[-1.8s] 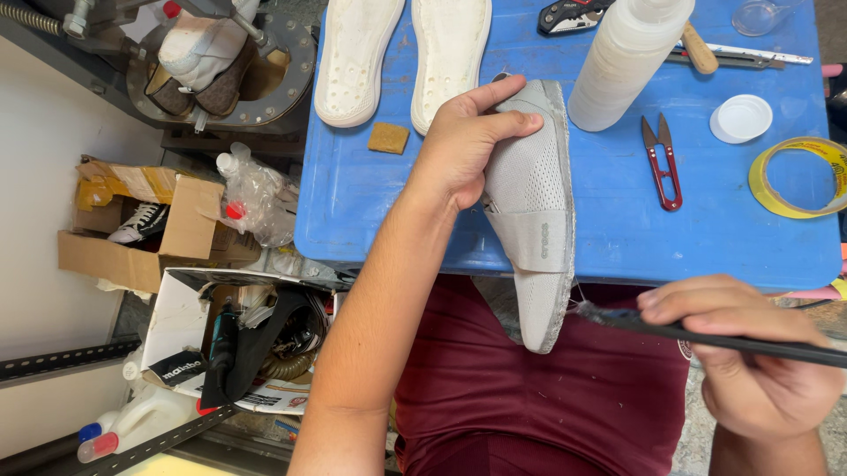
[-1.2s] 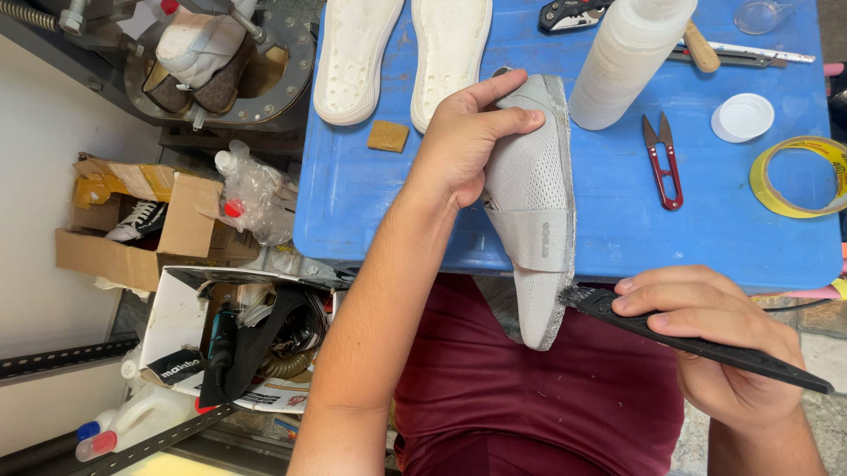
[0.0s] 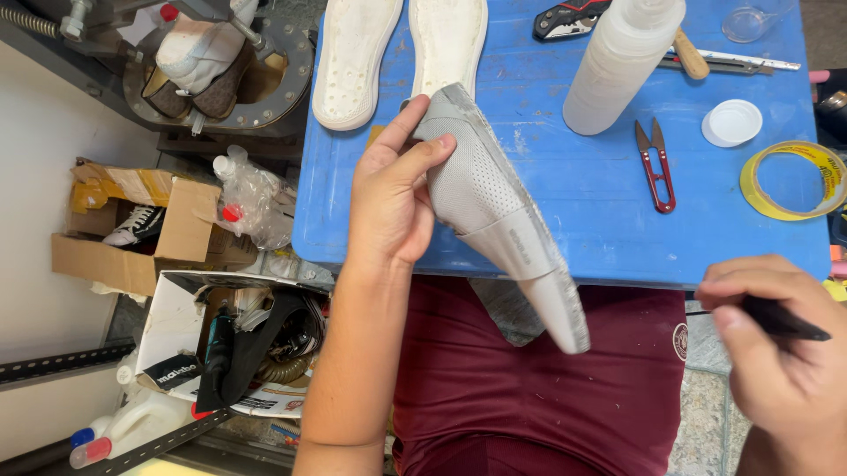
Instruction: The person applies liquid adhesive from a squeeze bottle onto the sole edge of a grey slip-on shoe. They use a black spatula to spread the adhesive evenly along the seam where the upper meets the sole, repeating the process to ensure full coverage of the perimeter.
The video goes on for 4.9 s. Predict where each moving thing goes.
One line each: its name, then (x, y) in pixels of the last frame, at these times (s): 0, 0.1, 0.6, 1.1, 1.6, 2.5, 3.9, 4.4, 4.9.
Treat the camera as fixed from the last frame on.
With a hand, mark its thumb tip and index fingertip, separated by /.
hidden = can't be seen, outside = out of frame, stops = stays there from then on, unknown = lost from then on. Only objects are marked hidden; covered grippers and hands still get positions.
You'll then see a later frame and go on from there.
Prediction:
grey slip-on shoe: (503, 218) (504, 216) (535, 220) (451, 270) (438, 274) (457, 283) (442, 278) (436, 277) (435, 284)
black spatula brush: (774, 315) (743, 318) (718, 333) (722, 261) (597, 112) (779, 249) (811, 274) (813, 277) (686, 272)
translucent white squeeze bottle: (622, 59) (622, 59) (622, 59) (622, 59) (623, 33) (692, 212) (725, 234) (730, 239) (686, 219)
left hand: (444, 139)/(430, 99) (442, 139)/(423, 99) (484, 214)/(442, 128) (447, 316)/(406, 271) (431, 307)/(387, 294) (445, 309)/(399, 309) (428, 301)/(382, 308) (421, 298)/(373, 307) (414, 307)/(366, 313)
right hand: (715, 303)/(718, 293) (669, 330)/(688, 290) (624, 320)/(659, 291) (725, 223)/(675, 227) (675, 50)/(596, 53) (720, 255)/(685, 189) (745, 267)/(725, 200) (748, 273)/(726, 207) (729, 223)/(663, 202)

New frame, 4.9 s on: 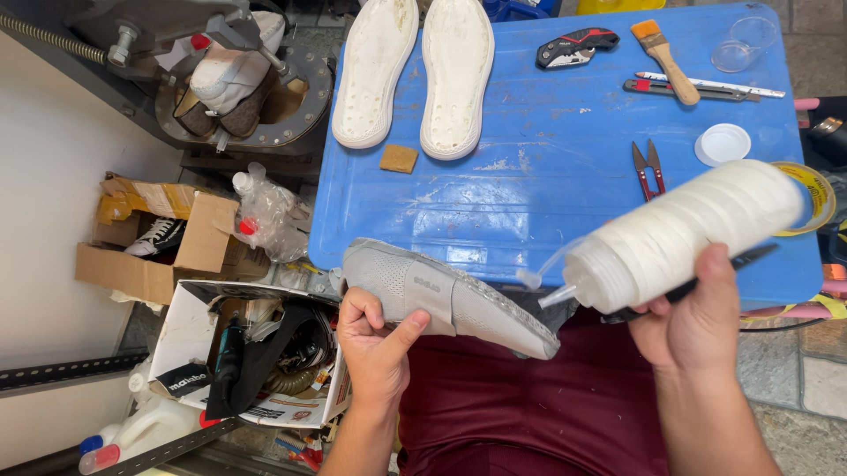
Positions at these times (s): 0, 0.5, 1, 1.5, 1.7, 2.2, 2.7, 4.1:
grey slip-on shoe: (443, 296) (467, 265) (507, 246) (522, 234) (526, 235) (531, 231) (532, 225) (531, 218)
black spatula brush: (686, 287) (593, 193) (609, 211) (731, 278) (724, 319) (722, 334) (725, 344) (735, 346)
translucent white squeeze bottle: (682, 235) (614, 120) (643, 104) stops
left hand: (423, 318)/(377, 323) (449, 275)/(393, 273) (493, 248)/(432, 231) (516, 243)/(450, 223) (520, 244)/(453, 223) (527, 243)/(457, 221) (528, 228)/(457, 212) (530, 198)/(458, 190)
right hand: (724, 240)/(662, 221) (660, 121)/(597, 115) (656, 146)/(597, 147) (735, 290)/(733, 259) (696, 320)/(712, 294) (675, 322)/(687, 299) (690, 342)/(692, 318) (710, 347)/(707, 329)

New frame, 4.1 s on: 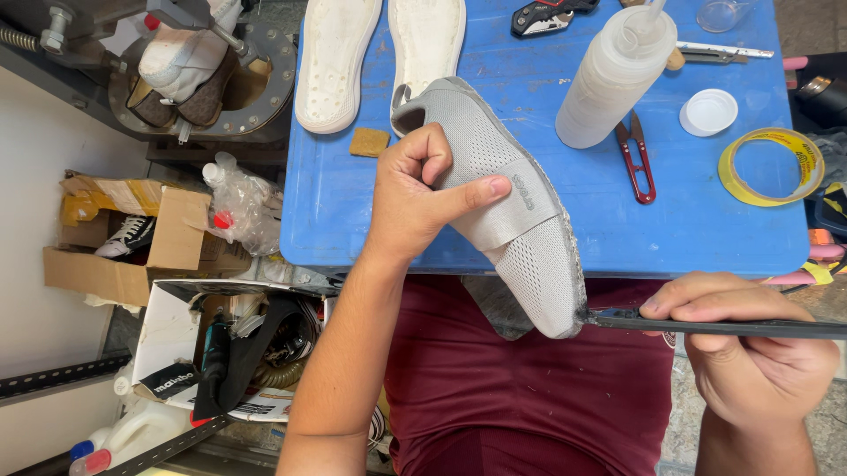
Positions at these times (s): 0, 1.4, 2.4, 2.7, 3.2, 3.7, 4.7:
grey slip-on shoe: (503, 205) (496, 203) (485, 198) (481, 197) stops
black spatula brush: (715, 325) (727, 332) (707, 357) (692, 351) (692, 339) (691, 341) (683, 344)
left hand: (500, 184)/(425, 180) (481, 156)/(417, 179) (473, 151)/(408, 175) (469, 150)/(409, 171) (472, 146)/(414, 162) (470, 138)/(412, 154) (476, 133)/(422, 142)
right hand: (690, 328)/(687, 309) (721, 327)/(710, 321) (679, 342)/(694, 319) (664, 341)/(685, 320) (662, 330)/(686, 317) (662, 330)/(682, 315) (662, 315)/(673, 319)

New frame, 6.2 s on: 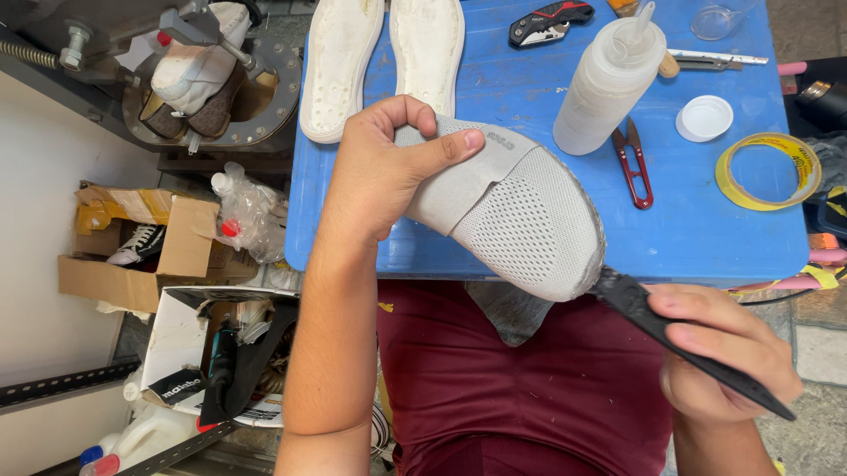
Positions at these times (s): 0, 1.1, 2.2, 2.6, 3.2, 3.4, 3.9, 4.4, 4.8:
grey slip-on shoe: (487, 196) (492, 191) (470, 241) (455, 256) (467, 281) (459, 276) (477, 305) (427, 305) (424, 307)
black spatula brush: (691, 344) (652, 347) (655, 281) (564, 342) (560, 289) (557, 370) (571, 307) (688, 276) (600, 285)
left hand: (475, 137)/(434, 139) (470, 129)/(433, 134) (460, 172)/(411, 180) (423, 206)/(402, 229) (435, 236)/(420, 262) (426, 234)/(412, 255) (444, 264)/(429, 288) (392, 250)/(394, 262) (419, 251)/(432, 249)
right hand: (667, 324)/(680, 321) (621, 322)/(647, 323) (646, 291)/(645, 266) (548, 343)/(538, 313) (545, 284)/(546, 262) (541, 364)/(530, 340) (558, 295)/(560, 274) (717, 303)/(719, 270) (576, 286)/(565, 267)

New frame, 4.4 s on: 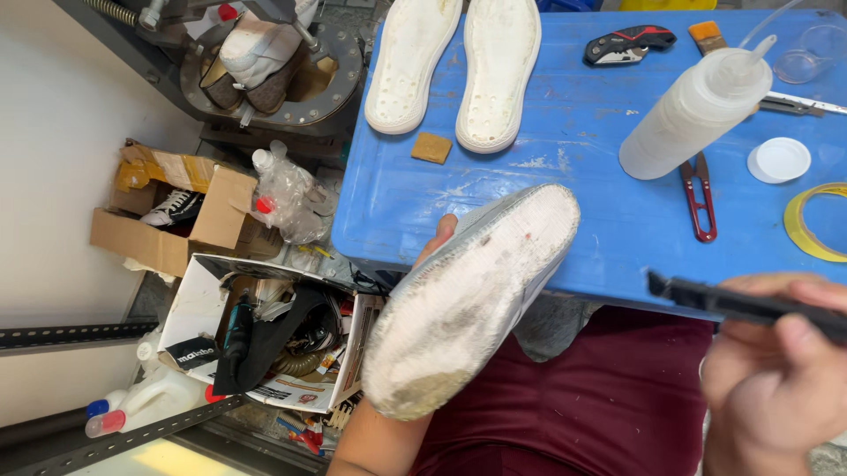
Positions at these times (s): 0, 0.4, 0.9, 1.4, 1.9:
grey slip-on shoe: (470, 301) (463, 304) (487, 286) (500, 280) (444, 243)
black spatula brush: (754, 307) (647, 307) (608, 316) (621, 316) (561, 316)
left hand: (443, 242)/(443, 255) (468, 248)/(480, 247) (477, 272)/(506, 261) (515, 366)/(500, 291) (426, 271)/(423, 245)
right hand: (785, 337)/(789, 304) (622, 304)/(611, 285) (607, 285)/(603, 288) (612, 284)/(613, 282) (554, 289)/(550, 274)

